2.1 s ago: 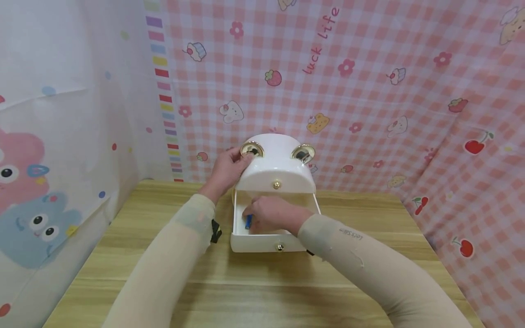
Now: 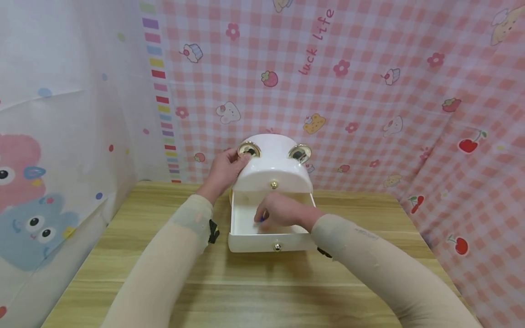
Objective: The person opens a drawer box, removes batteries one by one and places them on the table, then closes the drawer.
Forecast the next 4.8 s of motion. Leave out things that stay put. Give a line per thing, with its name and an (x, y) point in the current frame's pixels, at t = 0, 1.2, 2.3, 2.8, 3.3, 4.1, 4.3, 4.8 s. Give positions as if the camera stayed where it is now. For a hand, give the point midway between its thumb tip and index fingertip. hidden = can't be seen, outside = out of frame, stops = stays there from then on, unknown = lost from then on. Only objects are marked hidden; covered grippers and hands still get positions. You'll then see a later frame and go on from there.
blue battery: (263, 218) (372, 171) (347, 229) stops
right hand: (257, 224) (360, 169) (339, 223) (338, 224) (337, 225) (340, 227) (341, 226) (334, 231)

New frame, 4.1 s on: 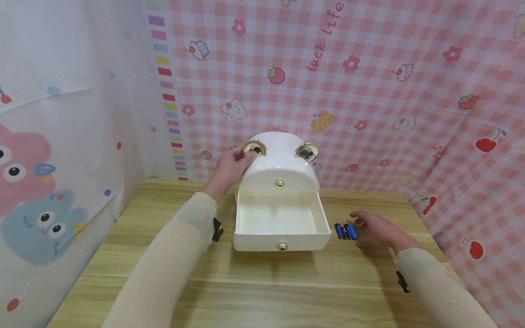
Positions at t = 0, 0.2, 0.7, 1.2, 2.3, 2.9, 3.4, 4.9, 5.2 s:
white rectangular drawer with gold knob: (281, 229) (281, 229) (281, 229) (281, 229) (280, 227) (280, 219) (279, 216) (278, 210) (278, 209)
right hand: (347, 227) (348, 226) (341, 232) (296, 267) (274, 243) (273, 233) (272, 229) (272, 220) (272, 219)

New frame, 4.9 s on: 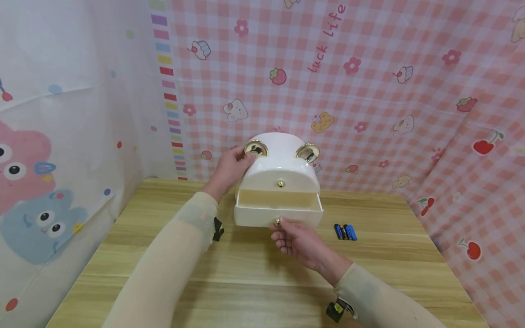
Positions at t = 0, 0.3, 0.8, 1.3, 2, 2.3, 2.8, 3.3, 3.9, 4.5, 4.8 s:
white rectangular drawer with gold knob: (278, 210) (278, 209) (278, 207) (277, 206) (278, 204) (277, 203) stops
right hand: (272, 220) (273, 219) (273, 217) (272, 214) (272, 212) (272, 211) (272, 209) (272, 206) stops

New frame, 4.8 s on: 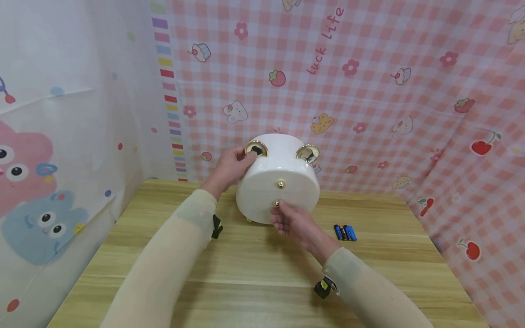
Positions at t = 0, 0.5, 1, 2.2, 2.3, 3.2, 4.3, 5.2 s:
white rounded drawer with gold knob: (267, 218) (267, 218) (267, 218) (275, 217) (275, 217) (276, 217) (278, 220) (281, 225)
right hand: (274, 205) (278, 216) (275, 220) (270, 219) (270, 219) (270, 220) (270, 225) (270, 232)

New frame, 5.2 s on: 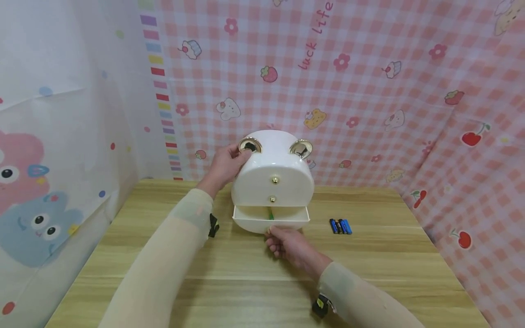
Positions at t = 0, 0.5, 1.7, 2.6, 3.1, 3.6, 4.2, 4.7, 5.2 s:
white rounded drawer with gold knob: (271, 220) (271, 221) (271, 224) (271, 226) (272, 227) (272, 228) stops
right hand: (265, 228) (265, 231) (266, 236) (266, 239) (267, 242) (266, 244) (267, 246) stops

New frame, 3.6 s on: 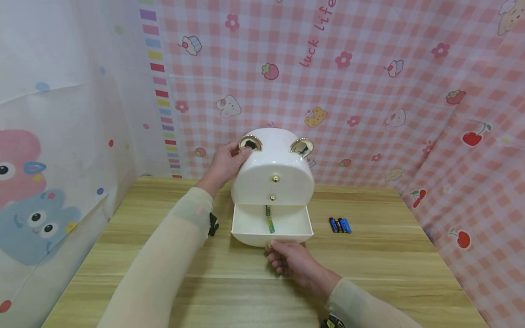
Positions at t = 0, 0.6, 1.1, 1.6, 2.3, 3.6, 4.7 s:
right hand: (266, 242) (266, 245) (266, 246) (266, 248) (267, 251) (266, 254) (283, 228)

